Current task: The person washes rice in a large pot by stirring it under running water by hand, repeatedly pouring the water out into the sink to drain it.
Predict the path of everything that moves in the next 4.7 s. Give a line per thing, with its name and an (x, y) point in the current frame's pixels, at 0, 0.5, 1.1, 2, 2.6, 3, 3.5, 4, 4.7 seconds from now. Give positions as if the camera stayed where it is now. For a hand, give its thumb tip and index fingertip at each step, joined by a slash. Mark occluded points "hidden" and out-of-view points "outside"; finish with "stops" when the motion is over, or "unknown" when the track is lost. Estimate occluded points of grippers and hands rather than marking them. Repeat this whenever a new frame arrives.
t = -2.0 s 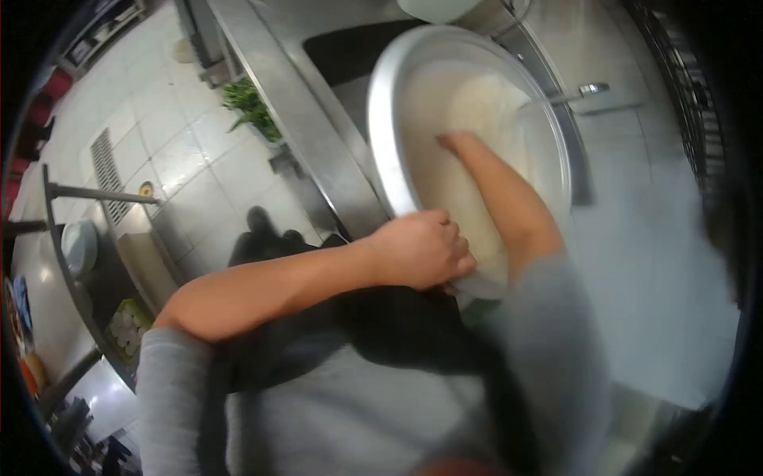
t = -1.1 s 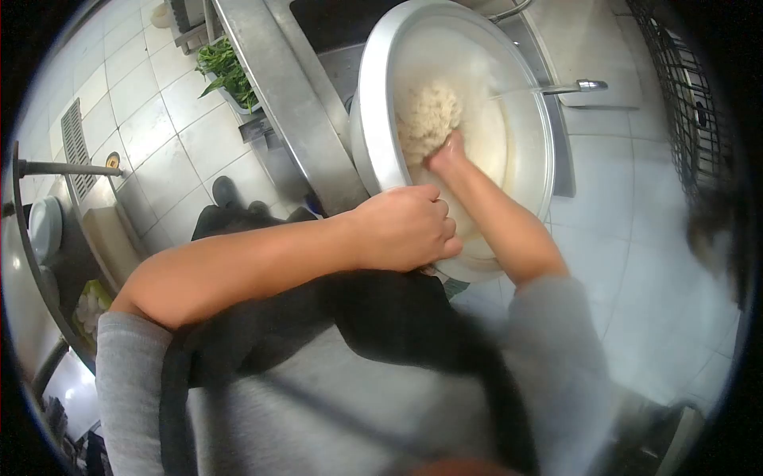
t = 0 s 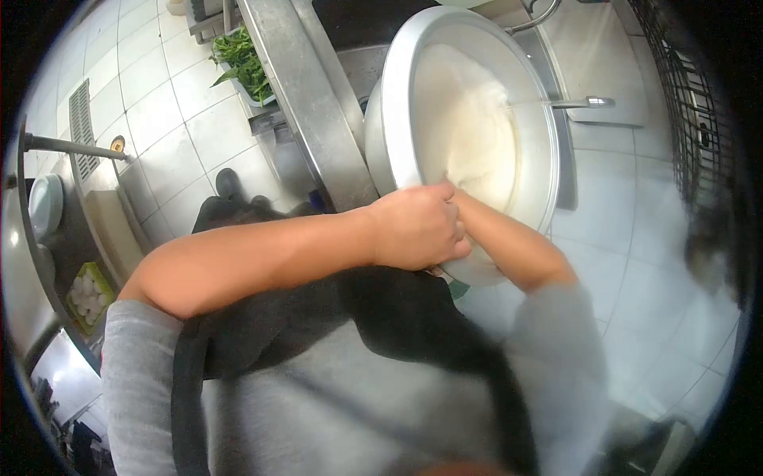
large metal rice pot: (465, 145) (469, 146) (493, 131) (497, 138) (496, 135) (498, 139) stops
left hand: (437, 256)/(442, 243) (442, 255)/(443, 244) (451, 254)/(450, 241) (439, 258)/(443, 241) (446, 254)/(450, 240) (446, 253)/(450, 240) (442, 263)/(452, 242) (437, 272)/(451, 245) (435, 266)/(446, 245)
right hand: (440, 152)/(426, 154) (481, 109)/(478, 110) (447, 138)/(429, 138) (460, 171)/(463, 141) (455, 166)/(452, 157) (457, 162)/(445, 159) (465, 163)/(439, 170) (459, 92)/(461, 94) (459, 219)/(465, 181)

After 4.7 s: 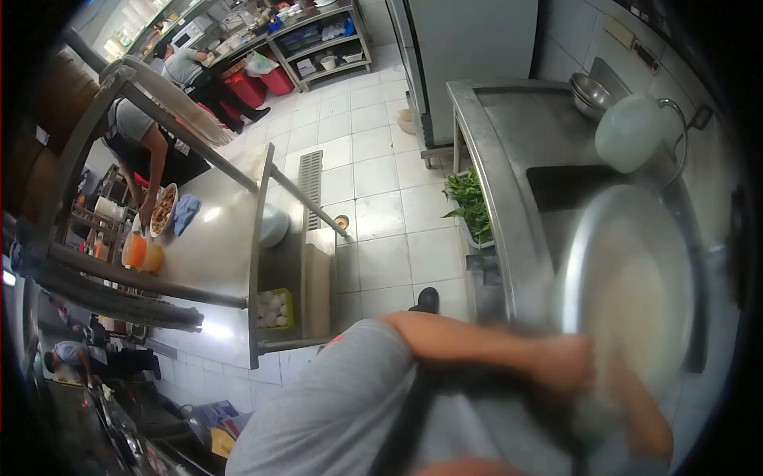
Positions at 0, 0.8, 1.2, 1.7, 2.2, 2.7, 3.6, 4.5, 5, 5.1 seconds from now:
large metal rice pot: (627, 300) (630, 300) (631, 303) (638, 307) (639, 313) (633, 310) (632, 304) (642, 301) (608, 233) (596, 218)
left hand: (565, 395)/(579, 380) (572, 390)/(579, 381) (573, 390)/(580, 381) (575, 393)/(592, 379) (576, 395)/(592, 379) (572, 384)/(582, 378) (568, 390)/(584, 377) (612, 219)/(615, 206) (556, 114)/(553, 99) (529, 92)/(527, 79)
right hand: (600, 373)/(614, 340) (633, 299)/(635, 270) (611, 358)/(617, 340) (651, 254)/(648, 258) (673, 233)/(665, 233) (671, 261)/(668, 252) (681, 256)/(680, 249) (676, 373)/(673, 372) (662, 302)/(647, 300) (657, 280)/(642, 279)

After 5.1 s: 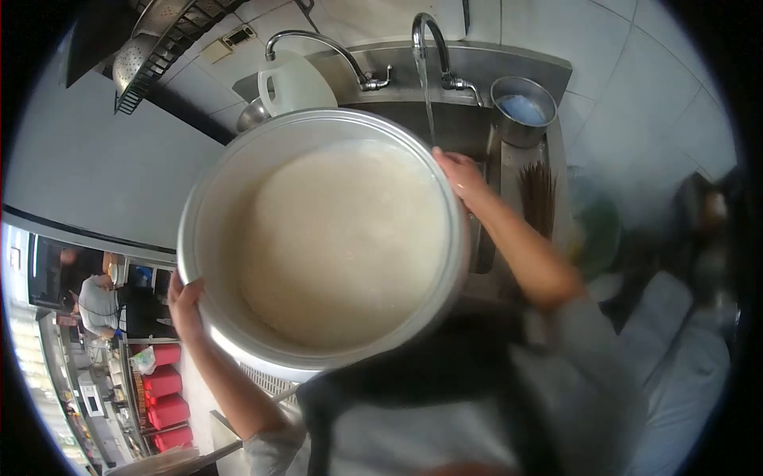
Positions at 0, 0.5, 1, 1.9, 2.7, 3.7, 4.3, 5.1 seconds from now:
large metal rice pot: (324, 242) (268, 261) (272, 257) (270, 260) (268, 256) (270, 252) (272, 249) (273, 246)
left hand: (197, 282)/(192, 263) (155, 307)/(150, 289) (154, 295)/(151, 276) (152, 294)/(147, 275) (150, 281)/(144, 261) (151, 265)/(144, 249) (152, 257)/(144, 243) (153, 248)/(146, 234)
right hand: (434, 150)/(429, 164) (364, 159)/(362, 175) (373, 176)/(369, 184) (378, 179)/(375, 187) (380, 179)/(373, 182) (381, 170)/(375, 179) (384, 167)/(383, 184) (387, 170)/(382, 183)

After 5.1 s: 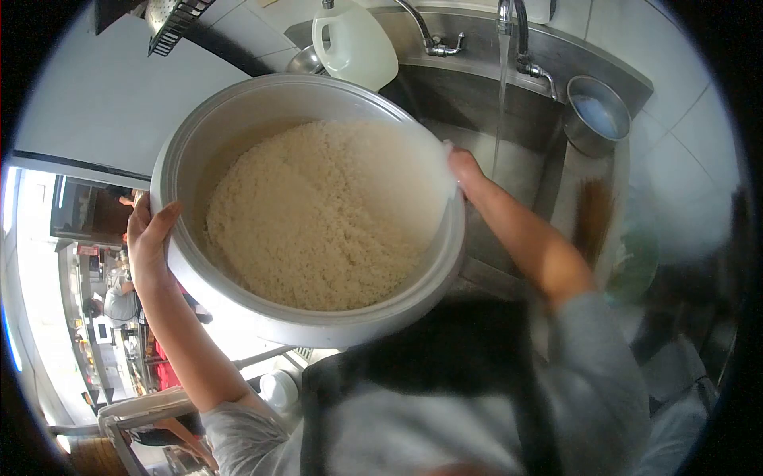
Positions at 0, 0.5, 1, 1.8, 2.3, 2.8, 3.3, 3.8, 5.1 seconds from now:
large metal rice pot: (309, 208) (309, 208) (309, 207) (432, 188) (496, 181) (491, 189) (494, 190) (488, 186) (493, 183)
left hand: (174, 204)/(168, 185) (173, 204)/(169, 183) (173, 206)/(168, 183) (299, 175)/(293, 163) (381, 162)/(377, 146) (382, 182)/(377, 154) (380, 182)/(375, 155) (381, 183)/(375, 159) (409, 179)/(407, 170)
right hand: (444, 144)/(436, 156) (445, 146)/(435, 154) (446, 146)/(437, 159) (598, 148)/(575, 158) (636, 177)/(625, 180) (541, 161)/(544, 128) (510, 252)/(520, 241) (463, 195)/(451, 175) (455, 254)/(456, 251)

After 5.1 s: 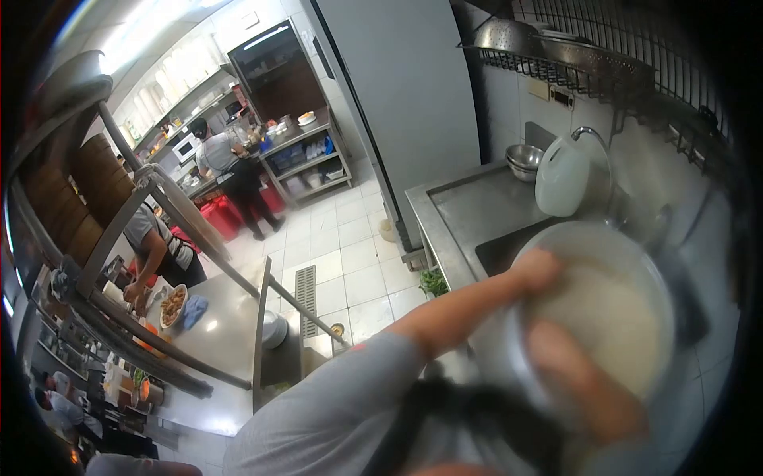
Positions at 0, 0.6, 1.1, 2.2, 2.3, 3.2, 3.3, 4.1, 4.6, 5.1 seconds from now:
right hand: (534, 348)/(534, 348) (529, 347)/(530, 347) (531, 348)/(529, 344) (531, 338)/(525, 324) (533, 338)/(526, 321) (530, 342)/(524, 321) (531, 343)/(525, 320) (531, 341)/(527, 316) (530, 339)/(527, 314) (529, 341)/(526, 322)

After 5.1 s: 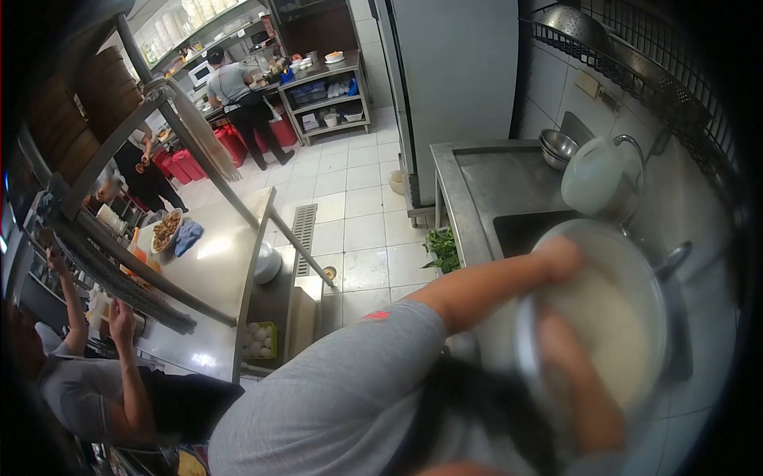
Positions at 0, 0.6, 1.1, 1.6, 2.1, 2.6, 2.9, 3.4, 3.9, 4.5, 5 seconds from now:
right hand: (538, 329)/(538, 308) (538, 330)/(538, 306) (539, 330)/(539, 306) (539, 329)/(536, 314) (537, 331)/(534, 322) (540, 328)/(541, 299) (538, 333)/(537, 302) (535, 330)/(539, 298) (537, 330)/(532, 323) (535, 331)/(530, 330) (537, 326)/(540, 296)

